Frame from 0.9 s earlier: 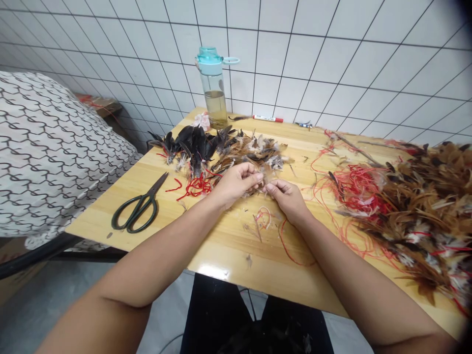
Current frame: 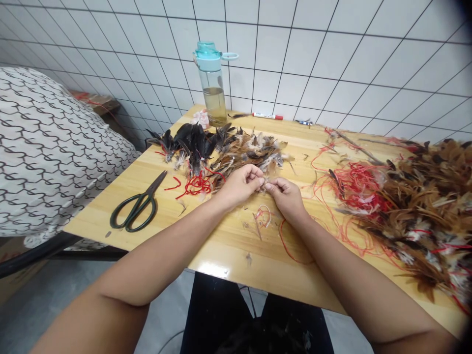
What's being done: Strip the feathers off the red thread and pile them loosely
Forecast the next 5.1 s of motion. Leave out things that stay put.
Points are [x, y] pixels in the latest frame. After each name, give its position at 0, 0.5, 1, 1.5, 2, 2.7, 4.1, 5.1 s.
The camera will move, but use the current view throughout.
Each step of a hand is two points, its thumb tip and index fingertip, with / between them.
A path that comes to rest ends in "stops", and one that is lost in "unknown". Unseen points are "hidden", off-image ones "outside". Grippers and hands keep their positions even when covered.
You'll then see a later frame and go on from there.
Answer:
small bunch of brown feathers: [267, 178] [265, 182] [269, 182] [267, 179] [267, 179] [265, 171] [267, 172] [275, 173]
left hand: [265, 181]/[263, 179] [267, 183]/[272, 178] [274, 187]/[268, 184] [271, 185]/[260, 185] [266, 187]/[262, 184] [264, 174]/[258, 175] [270, 181]/[260, 183] [257, 185]/[259, 187]
right hand: [265, 185]/[265, 190] [262, 187]/[262, 191] [266, 188]/[265, 192] [262, 187]/[265, 193] [263, 189]/[262, 194] [260, 189]/[259, 192] [261, 187]/[260, 194] [274, 176]/[270, 184]

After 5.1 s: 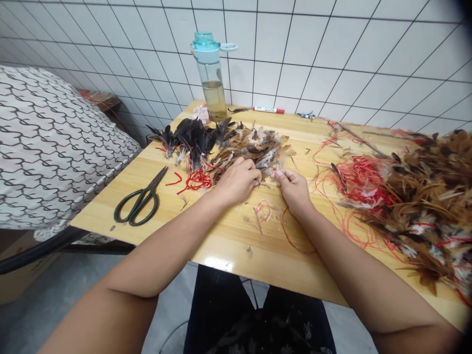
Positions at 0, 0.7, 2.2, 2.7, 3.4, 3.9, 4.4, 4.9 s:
left hand: [257, 180]/[259, 182] [265, 179]/[260, 182] [260, 176]/[268, 175] [268, 186]/[267, 187] [261, 171]/[264, 170] [262, 174]/[264, 178] [264, 173]/[268, 171] [266, 174]/[265, 180]
right hand: [275, 170]/[271, 178] [264, 182]/[262, 188] [276, 174]/[272, 179] [276, 173]/[272, 179] [276, 175]/[271, 181] [269, 177]/[265, 182] [267, 180]/[265, 185] [266, 181]/[263, 187]

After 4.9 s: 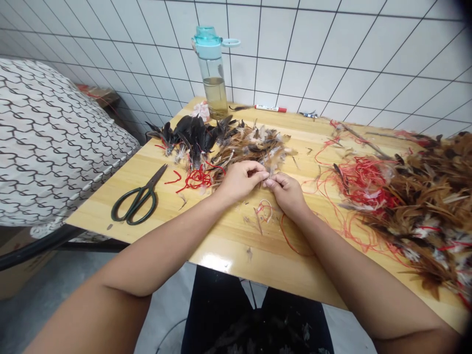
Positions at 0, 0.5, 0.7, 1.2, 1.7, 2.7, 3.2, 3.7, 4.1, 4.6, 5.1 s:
small bunch of brown feathers: [272, 165] [271, 166] [271, 165] [273, 160] [283, 160] [279, 163] [279, 162] [286, 156] [292, 151] [291, 152] [282, 161]
left hand: [268, 174]/[266, 181] [274, 178]/[266, 181] [273, 177]/[262, 180] [262, 169]/[263, 168] [241, 175]/[246, 176] [241, 182]/[239, 181] [243, 170]/[246, 171] [262, 178]/[262, 172] [266, 173]/[272, 168] [269, 160]/[269, 163] [264, 167]/[264, 171]
right hand: [268, 181]/[265, 188] [265, 184]/[263, 190] [264, 183]/[261, 190] [270, 174]/[270, 184] [278, 167]/[277, 177] [274, 172]/[272, 181] [274, 171]/[272, 181] unknown

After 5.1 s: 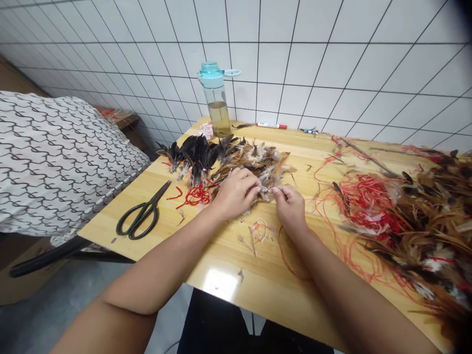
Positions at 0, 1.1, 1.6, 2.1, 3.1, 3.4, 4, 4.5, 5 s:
small bunch of brown feathers: [277, 179] [281, 172] [281, 171] [271, 176] [265, 181] [271, 177] [274, 177] [271, 179] [270, 179]
left hand: [258, 186]/[259, 189] [257, 190]/[258, 193] [257, 196]/[258, 198] [266, 188]/[261, 186] [262, 180]/[260, 179] [248, 168]/[247, 172] [254, 187]/[255, 191] [255, 188]/[252, 190] [259, 187]/[260, 186]
right hand: [274, 187]/[269, 193] [278, 181]/[277, 188] [277, 182]/[275, 188] [269, 189]/[268, 195] [262, 197]/[260, 204] [268, 190]/[266, 197] [270, 190]/[266, 196] [268, 192]/[262, 197] [266, 195]/[263, 202]

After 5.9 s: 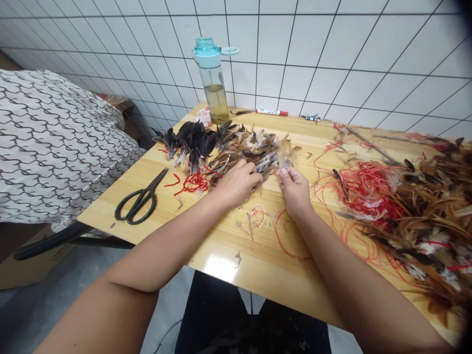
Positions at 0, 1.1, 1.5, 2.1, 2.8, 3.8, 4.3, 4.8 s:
small bunch of brown feathers: hidden [269, 164] [269, 163] [282, 158] [282, 156] [281, 158] [281, 158] [274, 160]
left hand: [254, 182]/[261, 184] [260, 170]/[258, 170] [259, 168]/[258, 167] [257, 183]/[256, 184] [253, 164]/[247, 164] [221, 164]/[230, 159] [227, 155]/[229, 155] [260, 173]/[258, 169]

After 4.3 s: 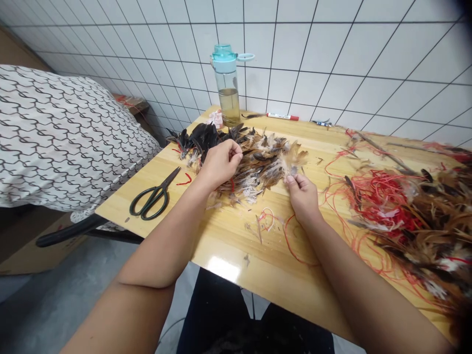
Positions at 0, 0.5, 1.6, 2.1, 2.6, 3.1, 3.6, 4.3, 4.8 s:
small bunch of brown feathers: [292, 162] [286, 164] [282, 166] [277, 169] [276, 167] [284, 162] [284, 162] [289, 162] [278, 168]
narrow black feather: hidden [264, 169] [276, 174] [282, 170] [278, 171] [293, 164] [293, 164] [299, 163] [283, 169]
left hand: [240, 157]/[241, 157] [272, 176]/[269, 172] [275, 180]/[271, 173] [279, 184]/[271, 184] [280, 185]/[269, 184] [252, 185]/[253, 184] [260, 180]/[260, 181] [263, 176]/[263, 177] [268, 183]/[268, 188]
right hand: [287, 176]/[284, 183] [280, 179]/[277, 185] [276, 183]/[275, 189] [272, 187]/[272, 194] [269, 186]/[267, 191] [277, 178]/[277, 187] [277, 179]/[276, 187] [282, 175]/[280, 185] [272, 185]/[271, 191]

